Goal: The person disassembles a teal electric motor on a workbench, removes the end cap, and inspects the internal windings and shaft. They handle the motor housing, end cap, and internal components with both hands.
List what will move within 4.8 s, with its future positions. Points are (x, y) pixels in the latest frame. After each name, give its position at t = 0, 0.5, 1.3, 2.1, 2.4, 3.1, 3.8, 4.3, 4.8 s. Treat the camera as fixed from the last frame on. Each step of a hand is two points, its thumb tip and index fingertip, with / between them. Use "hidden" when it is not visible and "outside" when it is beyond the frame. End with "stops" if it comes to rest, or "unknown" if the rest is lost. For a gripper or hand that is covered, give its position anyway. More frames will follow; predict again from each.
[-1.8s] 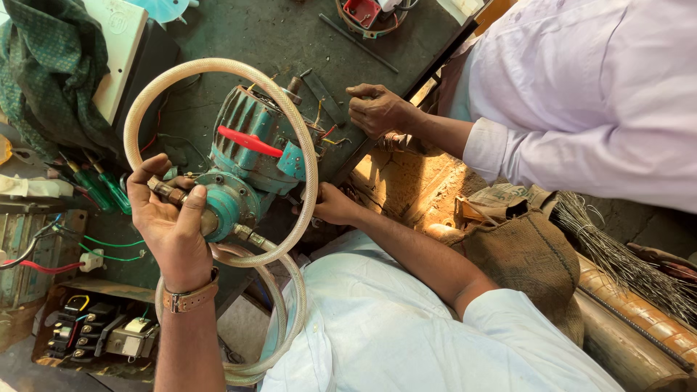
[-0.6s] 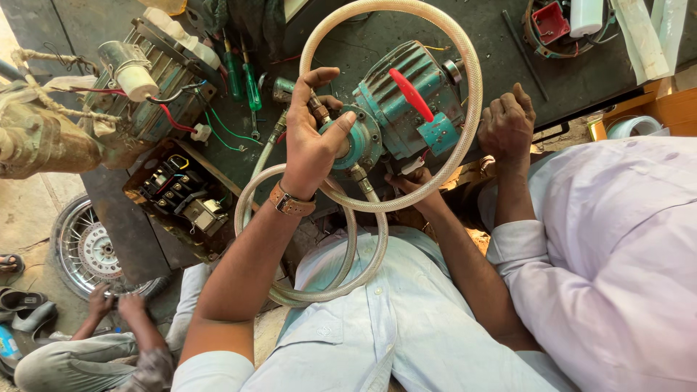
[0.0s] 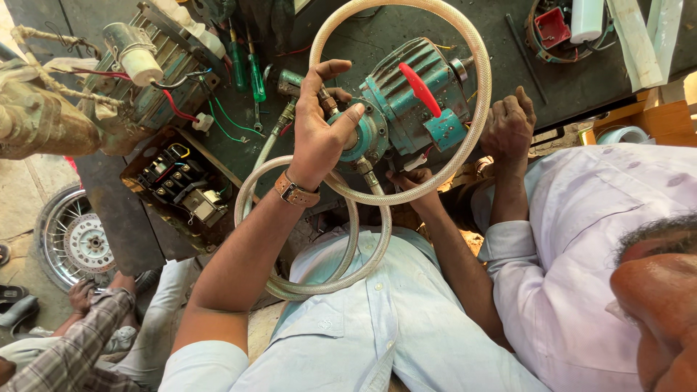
left hand: (359, 113)/(346, 67) (360, 112)/(345, 65) (356, 110)/(347, 68) (354, 107)/(344, 67) (356, 108)/(346, 68) (352, 108)/(346, 71) (353, 113)/(349, 78) (351, 117)/(351, 84) (348, 113)/(346, 83)
right hand: (390, 175)/(395, 188) (390, 197)/(392, 185) (396, 151)/(405, 158) (396, 142)/(411, 160) (395, 145)/(406, 157) (394, 143)/(405, 157) (404, 160)/(412, 169) (403, 161)/(410, 172) (405, 159)/(410, 166)

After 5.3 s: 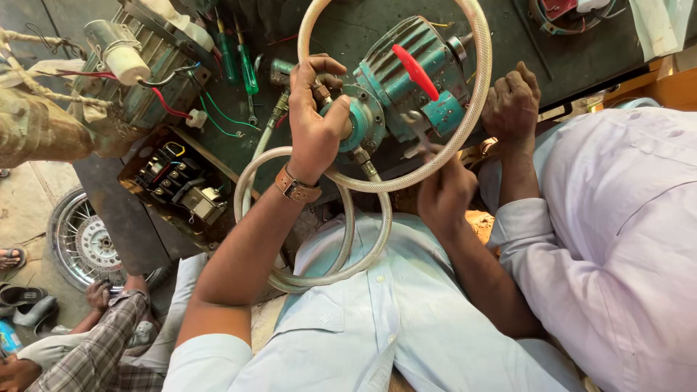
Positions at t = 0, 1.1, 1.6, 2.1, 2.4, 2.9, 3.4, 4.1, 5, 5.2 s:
steel open-ended spanner: (420, 133) (463, 167) (408, 154) (402, 149) (394, 153) (390, 163) hidden hidden hidden hidden
left hand: (343, 101)/(338, 73) (344, 102)/(334, 66) (344, 100)/(339, 69) (343, 100)/(339, 68) (342, 102)/(336, 67) (339, 103)/(334, 68) (342, 101)/(334, 65) (299, 157)/(292, 145) (333, 196)/(335, 170) (334, 195)/(334, 168)
right hand: (422, 158)/(421, 149) (447, 161)/(448, 163) (399, 164)/(405, 126) (389, 167)/(394, 120) (390, 168)/(391, 121) (389, 183)/(390, 131) (371, 209)/(370, 191) (363, 211)/(354, 189) (403, 258)/(386, 243) (390, 256)/(385, 240)

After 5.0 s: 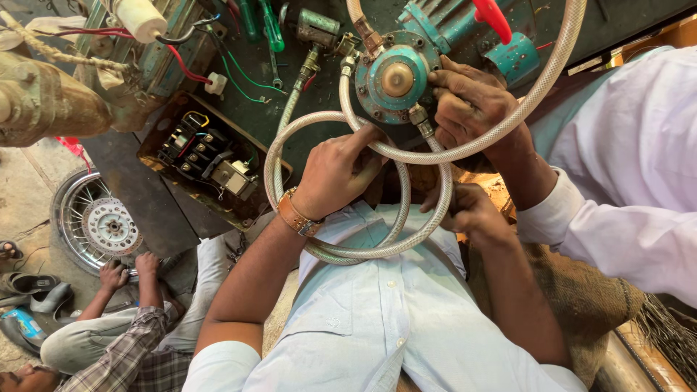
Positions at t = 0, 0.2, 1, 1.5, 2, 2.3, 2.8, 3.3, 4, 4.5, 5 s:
left hand: (379, 161)/(381, 133) (379, 161)/(378, 131) (391, 164)/(385, 135) (359, 190)/(353, 137) (355, 204)/(354, 189) (357, 167)/(358, 157) (344, 60)/(352, 56) (347, 73)/(355, 61) (351, 79)/(347, 61) (352, 86)/(343, 65) (358, 94)/(348, 71)
right hand: (454, 224)/(429, 210) (437, 223)/(427, 207) (427, 195)/(423, 168) (411, 190)/(413, 176) (432, 131)/(424, 115) (428, 132)/(423, 132) (424, 142)/(412, 136) (425, 129)/(416, 119) (448, 107)/(439, 86) (442, 120)/(441, 88) (432, 146)/(428, 148)

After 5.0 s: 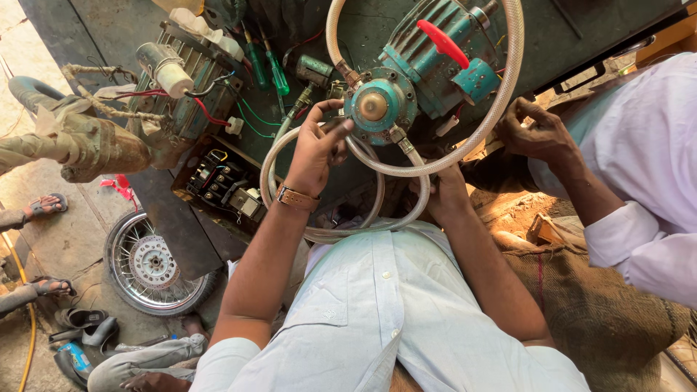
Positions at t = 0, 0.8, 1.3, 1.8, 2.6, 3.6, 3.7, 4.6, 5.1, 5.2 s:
steel open-ended spanner: hidden hidden hidden hidden hidden (488, 182) (486, 173) (438, 65) (394, 43) (389, 43)
left hand: (348, 123)/(341, 105) (363, 139)/(343, 100) (365, 142)/(346, 99) (364, 138)/(345, 100) stops
right hand: (425, 164)/(422, 166) (426, 161)/(419, 165) (429, 161)/(421, 163) (425, 158)/(421, 158) (424, 172)/(420, 182) (492, 178)/(488, 158) (494, 168)/(499, 144) (424, 64)/(425, 67) (398, 26)/(400, 34) (389, 23)/(390, 24)

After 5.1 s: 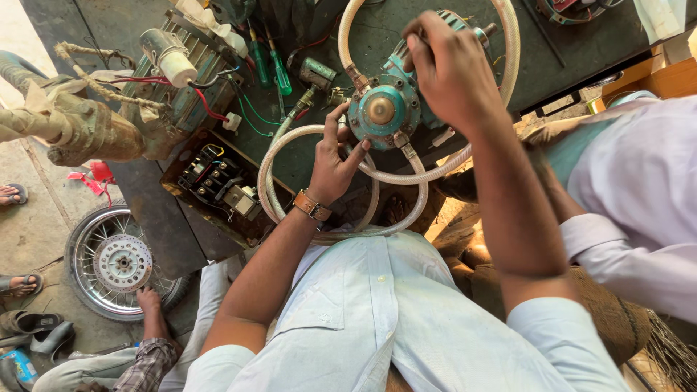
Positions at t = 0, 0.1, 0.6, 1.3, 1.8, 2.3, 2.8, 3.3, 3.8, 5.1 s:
steel open-ended spanner: (404, 52) (399, 52) (389, 63) hidden hidden hidden hidden hidden hidden (572, 60)
right hand: (409, 36)/(409, 44) (401, 32)/(401, 34) (382, 36)/(392, 34) (376, 44)/(386, 38) (372, 44)/(384, 40) (360, 32)/(380, 44) (352, 28)/(378, 42) (369, 26)/(392, 46) (380, 16)/(393, 20) (567, 91)/(576, 87)

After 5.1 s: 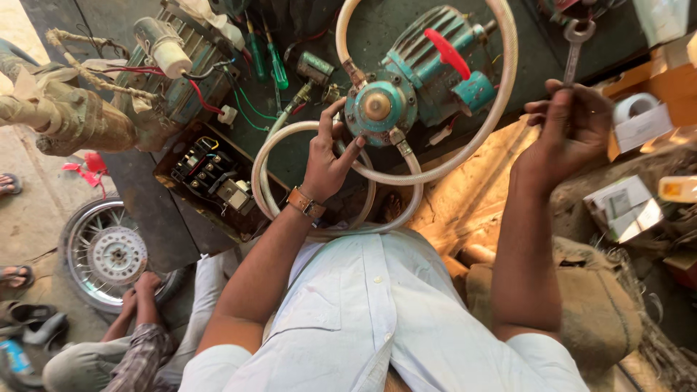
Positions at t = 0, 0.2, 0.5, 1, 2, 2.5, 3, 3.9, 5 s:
teal motor pump with red handle and attached hoses: (421, 74) (421, 76) (420, 79) (418, 77) (418, 77) (419, 79) (420, 77) (423, 75) (422, 60)
steel open-ended spanner: (572, 60) (516, 115) (470, 151) (423, 116) (424, 112) (424, 106) (428, 98) (546, 118) (495, 28)
left hand: (363, 138)/(343, 98) (363, 138)/(343, 98) (361, 139)/(341, 100) (360, 139)/(341, 99) (359, 138)/(342, 99) (359, 138)/(343, 99) (360, 139)/(342, 102) (348, 60)/(324, 21) (335, 27)/(350, 50)
right hand: (566, 92)/(575, 88) (518, 133)/(516, 129) (476, 163)/(479, 158) (432, 131)/(437, 123) (432, 126)/(436, 116) (434, 123)/(436, 113) (438, 111)/(440, 102) (542, 139)/(528, 143) (477, 45)/(479, 59)

